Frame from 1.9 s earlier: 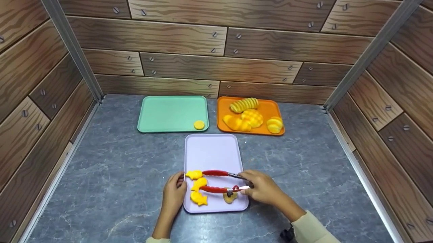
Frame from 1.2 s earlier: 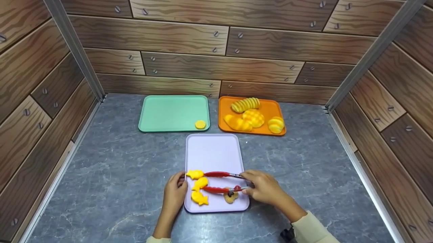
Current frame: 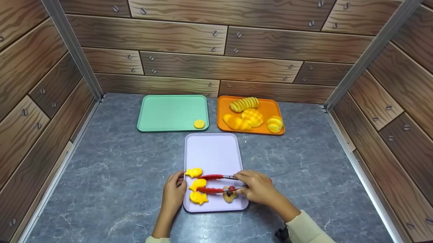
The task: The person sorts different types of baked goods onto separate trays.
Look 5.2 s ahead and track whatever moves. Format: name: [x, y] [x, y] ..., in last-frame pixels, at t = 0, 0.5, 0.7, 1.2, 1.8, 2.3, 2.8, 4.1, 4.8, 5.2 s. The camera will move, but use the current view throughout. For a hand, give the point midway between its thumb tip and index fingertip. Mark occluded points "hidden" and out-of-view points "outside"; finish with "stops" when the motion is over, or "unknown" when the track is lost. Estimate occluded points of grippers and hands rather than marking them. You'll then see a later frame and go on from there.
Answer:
red-tipped metal tongs: [225, 184] [226, 182] [225, 180] [224, 159] [221, 134] [216, 126] [214, 124] [229, 165] [220, 178] [220, 177]
yellow fish-shaped cookie: [199, 184] [199, 182] [199, 179] [198, 152] [202, 124] [201, 116] stops
right hand: [240, 184] [241, 184] [242, 181] [238, 163] [234, 142] [229, 136] [226, 133] [244, 171] [236, 182] [235, 182]

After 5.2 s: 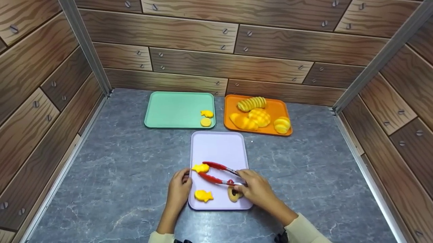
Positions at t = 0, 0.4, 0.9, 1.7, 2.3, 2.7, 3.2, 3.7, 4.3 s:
red-tipped metal tongs: [225, 175] [225, 175] [224, 159] [213, 133] [207, 130] [208, 132] [218, 141] [234, 159] [234, 186]
yellow fish-shaped cookie: [201, 168] [201, 167] [203, 149] [197, 123] [192, 120] stops
right hand: [241, 181] [241, 180] [240, 166] [227, 142] [220, 138] [222, 140] [233, 149] [249, 167] [251, 188]

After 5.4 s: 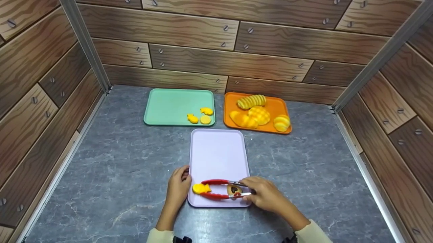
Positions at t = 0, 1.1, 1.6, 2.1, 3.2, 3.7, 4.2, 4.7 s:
red-tipped metal tongs: [228, 190] [231, 154] [227, 136] [217, 125] [210, 119] [215, 124] [230, 144] [244, 161]
yellow fish-shaped cookie: [201, 188] [207, 144] [208, 122] [201, 115] [195, 111] stops
right hand: [246, 191] [248, 162] [242, 145] [230, 135] [221, 129] [228, 133] [244, 153] [259, 169]

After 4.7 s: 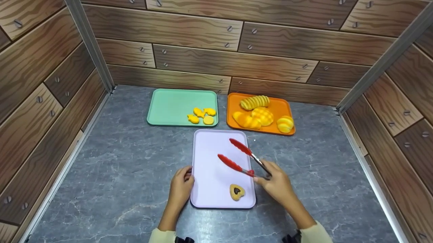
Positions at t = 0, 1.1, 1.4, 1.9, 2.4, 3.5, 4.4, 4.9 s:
red-tipped metal tongs: [247, 162] [265, 193] [263, 193] [261, 192] [258, 180] [232, 146] [199, 124] [192, 124]
heart-shaped cookie with dark center: [237, 192] [237, 192] [237, 192] [238, 188] [234, 170] [213, 136] [186, 115] [180, 118]
right hand: [262, 171] [281, 197] [280, 197] [279, 196] [275, 187] [249, 156] [213, 134] [206, 132]

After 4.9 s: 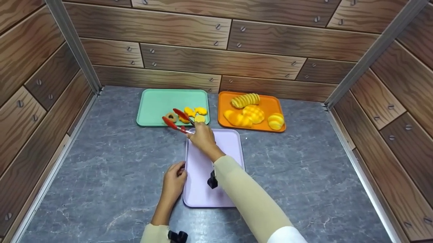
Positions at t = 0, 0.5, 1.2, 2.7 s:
red-tipped metal tongs: [183, 124] [191, 125] [251, 147] [277, 162]
right hand: [198, 132] [206, 135] [261, 160] [285, 175]

